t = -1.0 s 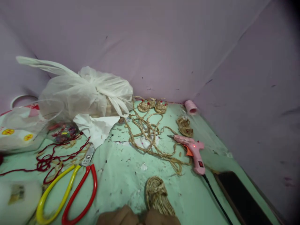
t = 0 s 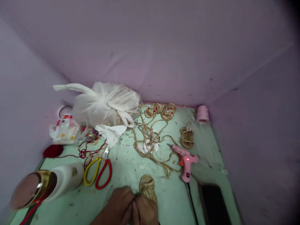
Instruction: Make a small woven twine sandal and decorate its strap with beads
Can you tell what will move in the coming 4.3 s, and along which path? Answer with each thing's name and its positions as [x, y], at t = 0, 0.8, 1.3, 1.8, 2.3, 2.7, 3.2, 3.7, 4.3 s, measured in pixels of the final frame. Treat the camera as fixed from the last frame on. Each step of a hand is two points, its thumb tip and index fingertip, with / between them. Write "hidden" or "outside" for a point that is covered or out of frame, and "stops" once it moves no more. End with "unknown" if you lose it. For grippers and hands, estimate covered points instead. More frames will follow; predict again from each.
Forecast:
left hand: [133, 205]/[134, 206] [131, 209]/[133, 213] [131, 216]/[132, 218] [133, 216]/[130, 223] [123, 175]/[127, 170] [130, 189]/[124, 196] [144, 210]/[144, 213] [127, 187]/[128, 184] [143, 200]/[146, 204]
right hand: [135, 203]/[134, 211] [136, 206]/[133, 211] [134, 214]/[135, 219] outside outside/[145, 220] [142, 211]/[143, 208] [142, 215]/[145, 211] [156, 190]/[151, 189] [159, 188]/[145, 186]

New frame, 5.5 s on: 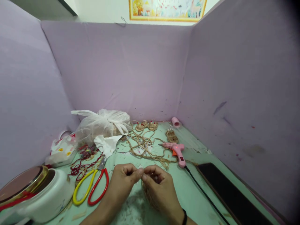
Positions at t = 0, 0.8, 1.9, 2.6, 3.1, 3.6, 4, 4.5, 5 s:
small white bead: [143, 171] [140, 176] hidden [139, 167] [142, 171] [127, 167] hidden hidden hidden
left hand: [145, 169]/[139, 181] [140, 176]/[139, 186] [138, 179]/[137, 190] [139, 165]/[139, 169] [144, 172]/[144, 176] [127, 168]/[128, 165] [139, 168]/[136, 170] [138, 173]/[140, 178] [127, 157]/[126, 161]
right hand: [141, 175]/[143, 175] [139, 179]/[140, 177] [143, 179]/[138, 180] [145, 169]/[145, 174] [144, 168]/[144, 181] [154, 162]/[149, 162] [151, 166]/[148, 161] [148, 167]/[146, 164] [152, 161]/[144, 162]

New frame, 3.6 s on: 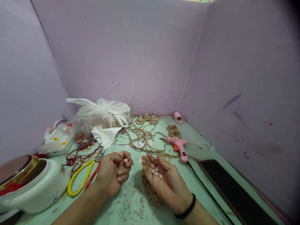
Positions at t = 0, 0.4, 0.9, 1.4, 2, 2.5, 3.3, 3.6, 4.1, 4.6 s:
handful of white beads: [157, 173] [156, 174] [154, 176] [153, 176] [149, 185] [150, 182] hidden hidden hidden hidden
small white bead: hidden hidden hidden hidden hidden [148, 171] [140, 161] [142, 168] [142, 169] [140, 169]
left hand: [125, 162]/[128, 158] [139, 162]/[136, 164] [138, 168]/[140, 172] [126, 149]/[125, 154] [146, 179]/[148, 190] [145, 177]/[152, 181] [143, 161]/[141, 167] [145, 165]/[139, 172] [145, 168]/[140, 176] [139, 166]/[136, 174]
right hand: [155, 156]/[150, 156] [152, 160]/[150, 155] [149, 161]/[147, 158] [154, 155]/[144, 156] [150, 156]/[138, 161] [152, 156]/[140, 159] [145, 164]/[143, 160] [143, 165]/[145, 171] [141, 171]/[139, 169] [141, 172]/[140, 173]

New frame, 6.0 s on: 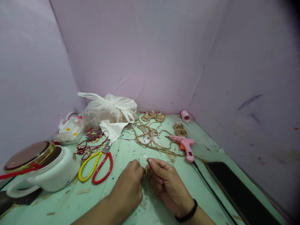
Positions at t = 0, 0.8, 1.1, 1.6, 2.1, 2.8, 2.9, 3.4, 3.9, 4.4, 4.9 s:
scissors with red and yellow handles: [103, 155] [103, 154] [103, 152] [92, 160] [126, 157] [139, 157] [139, 158] [138, 163] [139, 167] [140, 170] [139, 164]
small white bead: [148, 160] [150, 159] [149, 158] [150, 158] [148, 162] [146, 168] [146, 169] [150, 163] [154, 158] stops
left hand: [138, 176]/[145, 179] [103, 163]/[104, 164] [96, 169]/[102, 157] [95, 168]/[95, 165] [131, 167]/[133, 161] [145, 167]/[145, 164] [145, 167]/[146, 164] [133, 173]/[143, 155] [132, 178]/[144, 160] [132, 183]/[143, 167] [131, 181]/[142, 170]
right hand: [151, 162]/[148, 164] [151, 159]/[150, 162] [150, 159]/[150, 162] [149, 159]/[149, 163] [148, 162]/[147, 169] [147, 169]/[144, 174] [147, 169]/[144, 174] [160, 156]/[159, 162] [154, 164]/[153, 160] [157, 162]/[154, 161] [154, 158]/[155, 161]

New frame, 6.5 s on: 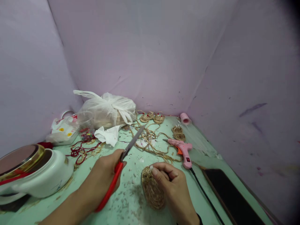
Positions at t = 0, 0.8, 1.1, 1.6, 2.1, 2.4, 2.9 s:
scissors with red and yellow handles: [121, 159] [126, 166] [131, 171] [132, 175] [131, 177] [126, 163] [112, 151]
small white bead: [151, 167] [140, 179] hidden hidden hidden [153, 169] [140, 165]
left hand: [126, 167]/[127, 164] [140, 172]/[137, 163] [127, 181]/[139, 164] [122, 176]/[137, 168] [126, 179]/[134, 184] [123, 171]/[125, 175] [108, 156]/[111, 158]
right hand: [151, 169]/[150, 171] [140, 180]/[138, 181] [149, 171]/[149, 171] [149, 173]/[150, 177] [151, 178]/[149, 179] [153, 170]/[152, 172] [142, 164]/[141, 167]

